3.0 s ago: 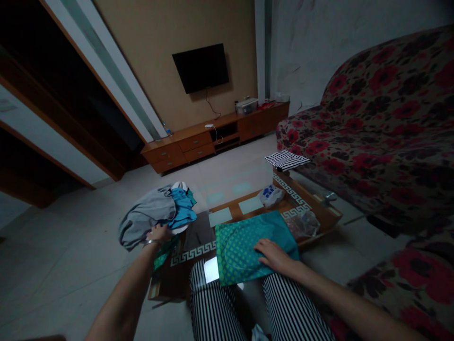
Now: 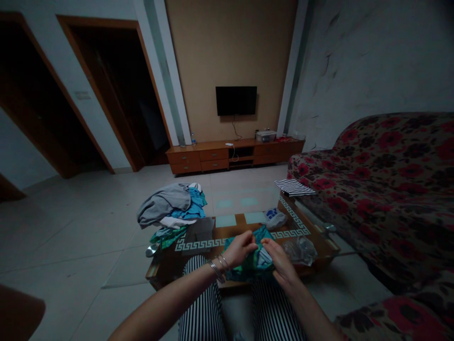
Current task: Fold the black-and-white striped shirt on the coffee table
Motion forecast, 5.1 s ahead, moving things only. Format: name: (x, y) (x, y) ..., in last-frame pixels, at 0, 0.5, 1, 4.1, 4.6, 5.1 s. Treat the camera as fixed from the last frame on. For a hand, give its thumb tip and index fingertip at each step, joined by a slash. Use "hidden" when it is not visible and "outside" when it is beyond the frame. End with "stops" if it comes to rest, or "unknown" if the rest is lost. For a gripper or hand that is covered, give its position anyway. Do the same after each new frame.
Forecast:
teal sports jersey: (251, 254) (256, 252) (251, 218) (179, 197) hidden hidden
black-and-white striped shirt: (295, 188) (295, 188) (295, 188) (295, 188) (285, 195) (274, 202)
left hand: (258, 247)/(253, 247) (257, 256)/(249, 247) (188, 200)/(194, 197) (172, 214)/(180, 208) unknown
right hand: (261, 243)/(263, 244) (276, 245)/(268, 240) (318, 187)/(315, 184) unknown

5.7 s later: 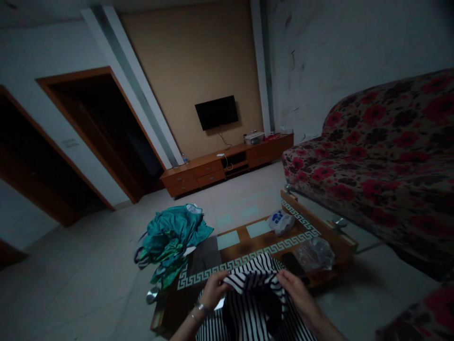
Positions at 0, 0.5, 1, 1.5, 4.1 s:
black-and-white striped shirt: (254, 289) outside outside outside (219, 240)
left hand: (232, 286)/(234, 286) outside outside (257, 336)/outside (186, 199)/(190, 190)
right hand: (275, 274)/(274, 282) (260, 325)/(259, 320) outside outside/(268, 330) (256, 233)/(249, 228)

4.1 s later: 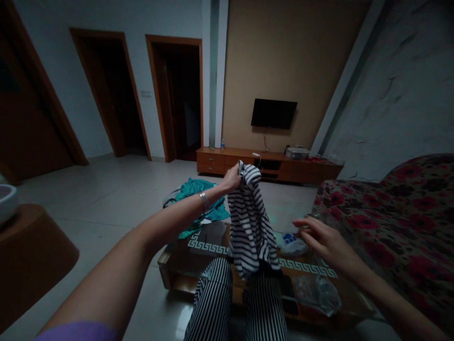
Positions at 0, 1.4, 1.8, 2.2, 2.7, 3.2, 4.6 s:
black-and-white striped shirt: (250, 223) hidden (197, 190) (213, 210) (248, 254) (254, 272) (249, 288)
right hand: (304, 233)/(294, 226) (301, 268)/(301, 272) (302, 272)/(301, 273) (304, 275)/(300, 274) (301, 272)/(300, 276) (296, 275)/(293, 273) (311, 268)/(312, 272)

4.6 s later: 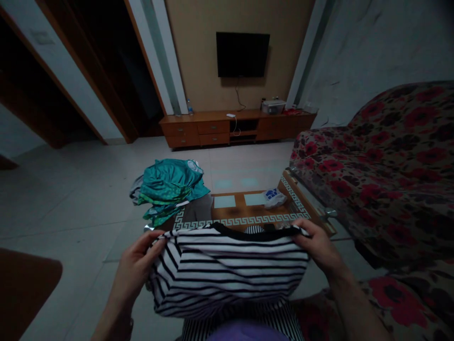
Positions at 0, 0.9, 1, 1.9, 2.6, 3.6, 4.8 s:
black-and-white striped shirt: (231, 270) (222, 263) (222, 262) (229, 184) (307, 220) (302, 210) (318, 237)
left hand: (164, 239)/(165, 236) (188, 228)/(188, 228) (189, 228)/(188, 228) (122, 135)/(124, 138) (177, 154)/(175, 153) (193, 166)/(199, 165) (267, 198)/(265, 197)
right hand: (288, 232)/(289, 233) (245, 220)/(245, 219) (245, 220)/(245, 221) (351, 85)/(344, 89) (306, 113)/(305, 124) (368, 94)/(361, 112) outside/(411, 155)

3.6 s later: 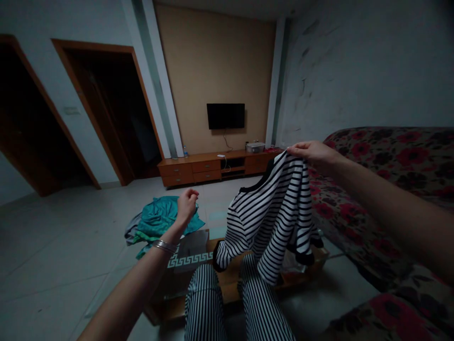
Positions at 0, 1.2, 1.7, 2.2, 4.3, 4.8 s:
black-and-white striped shirt: (271, 216) (286, 235) (268, 216) (235, 192) (237, 224) (238, 226)
left hand: (195, 196)/(199, 195) (252, 216)/(252, 216) (213, 163)/(211, 167) (193, 156)/(189, 159) (213, 208)/(215, 207) (222, 219)/(223, 216)
right hand: (282, 149)/(286, 156) (318, 169)/(311, 175) (316, 162)/(319, 166) (289, 174)/(295, 172) unknown

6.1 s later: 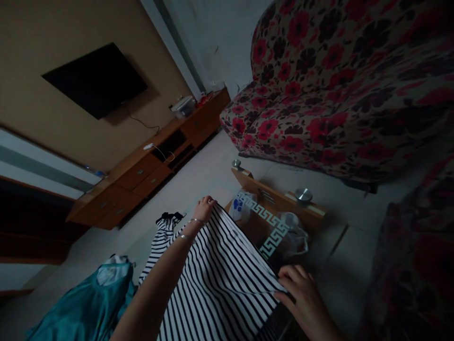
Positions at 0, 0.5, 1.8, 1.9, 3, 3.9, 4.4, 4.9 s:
black-and-white striped shirt: (206, 279) (212, 274) (219, 277) (218, 277) (220, 268) (208, 278) (211, 280) (203, 289)
left hand: (210, 208)/(218, 204) (205, 198)/(206, 196) (185, 231)/(184, 223) (183, 230)/(181, 222) (172, 232)/(168, 229) (185, 235)/(185, 227) (190, 235)/(184, 227) (192, 250)/(189, 237)
right hand: (280, 292)/(278, 289) (288, 288)/(285, 288) (288, 273)/(269, 264) (288, 271)/(271, 264) (210, 191)/(211, 187) (189, 233)/(188, 224) (194, 222)/(192, 216) (205, 234)/(201, 225)

